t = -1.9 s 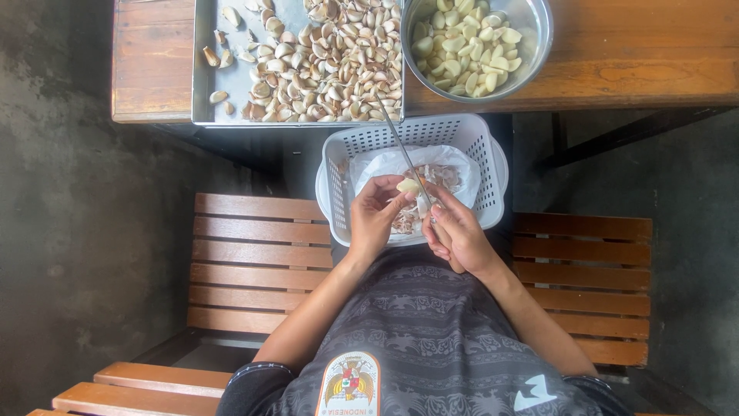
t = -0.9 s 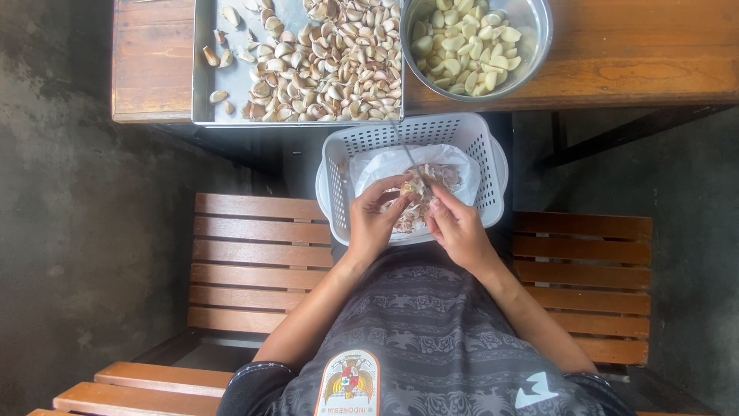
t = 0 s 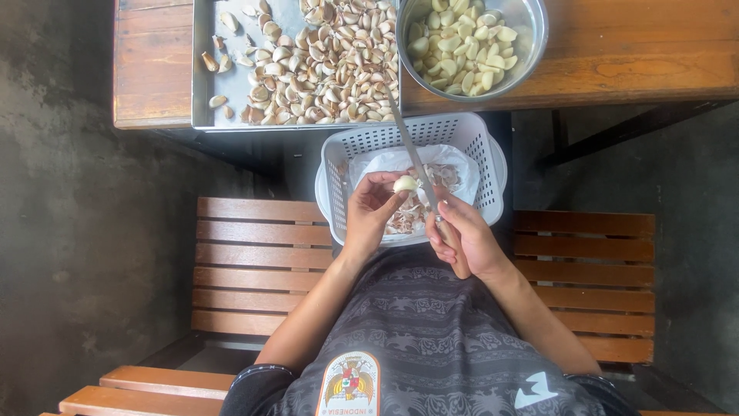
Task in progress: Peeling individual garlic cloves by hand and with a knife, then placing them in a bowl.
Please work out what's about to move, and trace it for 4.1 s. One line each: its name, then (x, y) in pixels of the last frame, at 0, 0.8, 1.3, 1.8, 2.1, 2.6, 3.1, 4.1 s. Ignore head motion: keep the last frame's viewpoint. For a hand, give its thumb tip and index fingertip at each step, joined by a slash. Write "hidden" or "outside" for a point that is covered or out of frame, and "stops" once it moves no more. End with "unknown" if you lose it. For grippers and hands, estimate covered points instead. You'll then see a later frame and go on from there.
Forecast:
long kitchen knife with wooden handle: (423, 176) (422, 173) (422, 180) (423, 176) (423, 177) (435, 173) (446, 167) (434, 174)
left hand: (411, 194)/(399, 178) (416, 198)/(407, 177) (417, 198)/(407, 177) (421, 201)/(413, 174) (422, 198)/(415, 173) (410, 196)/(408, 175) (396, 189)/(395, 172) (406, 203)/(405, 174)
right hand: (440, 203)/(417, 189) (441, 199)/(418, 192) (438, 198)/(427, 218) (439, 197)/(435, 218) (439, 197)/(434, 219) (449, 193)/(441, 212) (458, 191)/(438, 190) (447, 200)/(433, 177)

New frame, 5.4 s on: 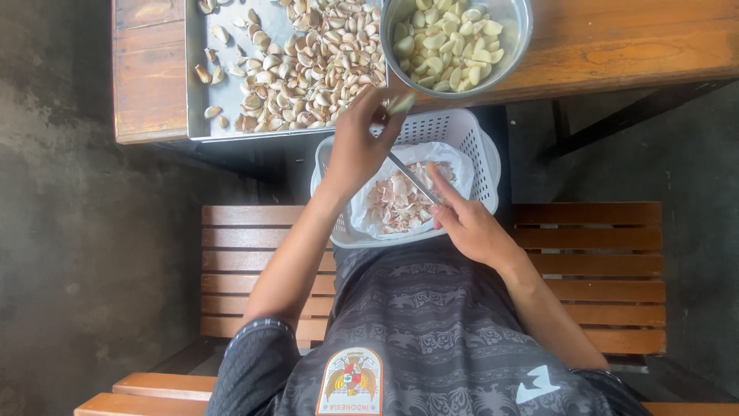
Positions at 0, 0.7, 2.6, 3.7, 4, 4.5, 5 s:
long kitchen knife with wooden handle: (419, 185) (425, 189) (424, 183) (403, 187) (404, 181) (411, 172) (410, 181)
left hand: (402, 112)/(405, 89) (404, 198)/(394, 176) (273, 2)/outside (402, 199)/(397, 188) (402, 197)/(401, 187) (403, 200)/(398, 184) (402, 195)/(391, 184)
right hand: (436, 206)/(430, 172) (421, 217)/(439, 243) (440, 204)/(422, 185) (421, 211)/(407, 185) (424, 207)/(409, 184) (430, 192)/(416, 201) (425, 201)/(409, 190)

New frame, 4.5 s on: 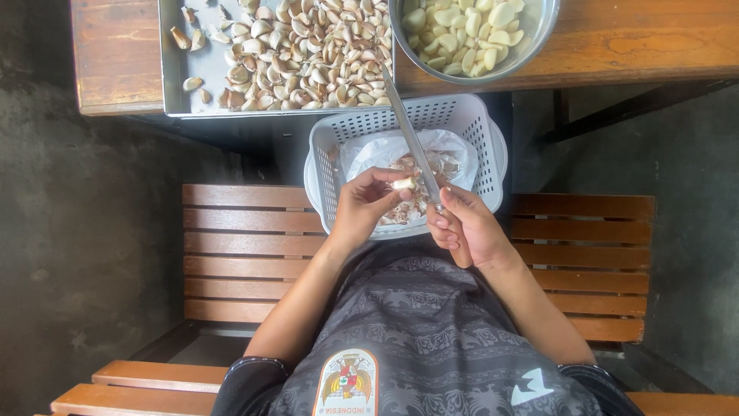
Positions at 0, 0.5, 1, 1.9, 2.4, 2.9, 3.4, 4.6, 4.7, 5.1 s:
long kitchen knife with wooden handle: (423, 165) (419, 174) (413, 183) (409, 180) (412, 178) (413, 173) (417, 177) (427, 169) (445, 168) (414, 177)
garlic clove: (403, 184) (400, 178) (401, 184) (401, 184) (397, 183) (397, 176) (396, 179) (395, 178) (388, 176) (394, 177)
left hand: (412, 194)/(407, 177) (409, 188)/(398, 175) (410, 193)/(397, 182) (401, 189)/(401, 172) (413, 193)/(403, 171) (403, 182)/(398, 168) (402, 186)/(398, 169) (402, 183)/(401, 165) (392, 182)/(392, 167) (397, 185)/(392, 169)
right hand: (442, 188)/(427, 198) (435, 197)/(417, 183) (429, 201)/(416, 181) (428, 203)/(412, 178) (430, 199)/(410, 179) (430, 195)/(411, 176) (431, 199)/(414, 176) (439, 192)/(429, 168) (452, 185)/(440, 163) (428, 198)/(414, 171)

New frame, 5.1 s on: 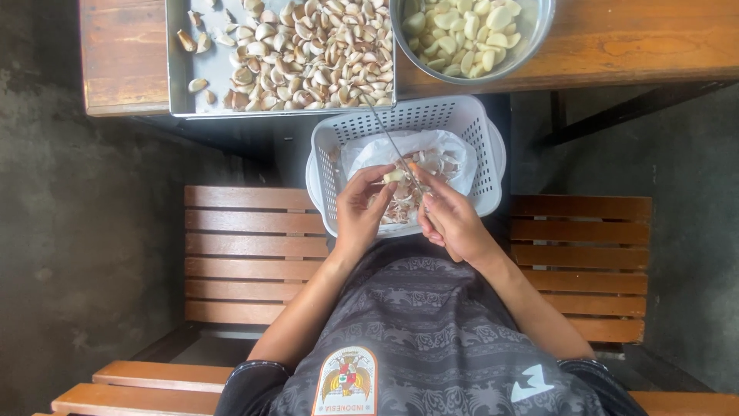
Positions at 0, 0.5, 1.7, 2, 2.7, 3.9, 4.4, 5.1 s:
left hand: (397, 184)/(392, 169) (401, 186)/(396, 171) (409, 188)/(396, 180) (405, 188)/(391, 179) (409, 191)/(392, 185) (408, 189)/(397, 180) (413, 190)/(402, 170) (411, 190)/(402, 173)

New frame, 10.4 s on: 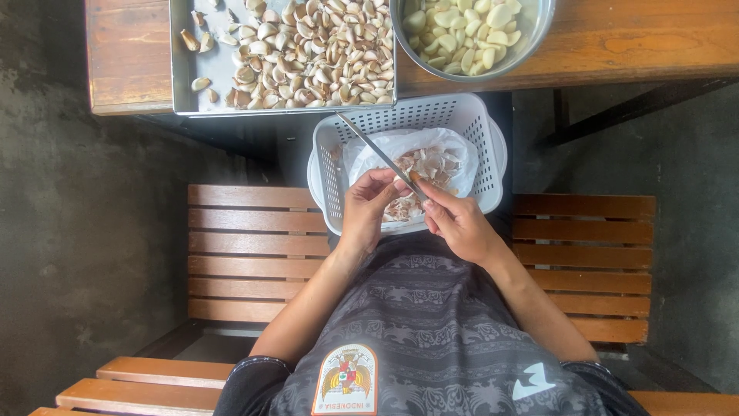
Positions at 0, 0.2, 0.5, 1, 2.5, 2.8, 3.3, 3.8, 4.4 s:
long kitchen knife with wooden handle: (410, 183) (419, 175) (410, 184) (419, 177) (410, 183) (412, 182) (416, 178) (426, 172) (437, 181)
garlic clove: (401, 180) (407, 179) (402, 179) (407, 179) (407, 184) (408, 182) (409, 184) (403, 182) (391, 162)
left hand: (403, 184)/(398, 172) (406, 184)/(400, 169) (404, 185)/(397, 171) (413, 186)/(403, 171) (405, 186)/(400, 172) (408, 185)/(403, 172) (409, 188)/(403, 171) (402, 186)/(401, 163) (400, 173)/(391, 153)
right hand: (429, 204)/(413, 182) (436, 199)/(420, 177) (430, 207)/(416, 180) (439, 199)/(419, 179) (432, 205)/(413, 181) (433, 202)/(412, 188) (438, 201)/(417, 184) (448, 193)/(430, 179) (438, 200)/(439, 192)

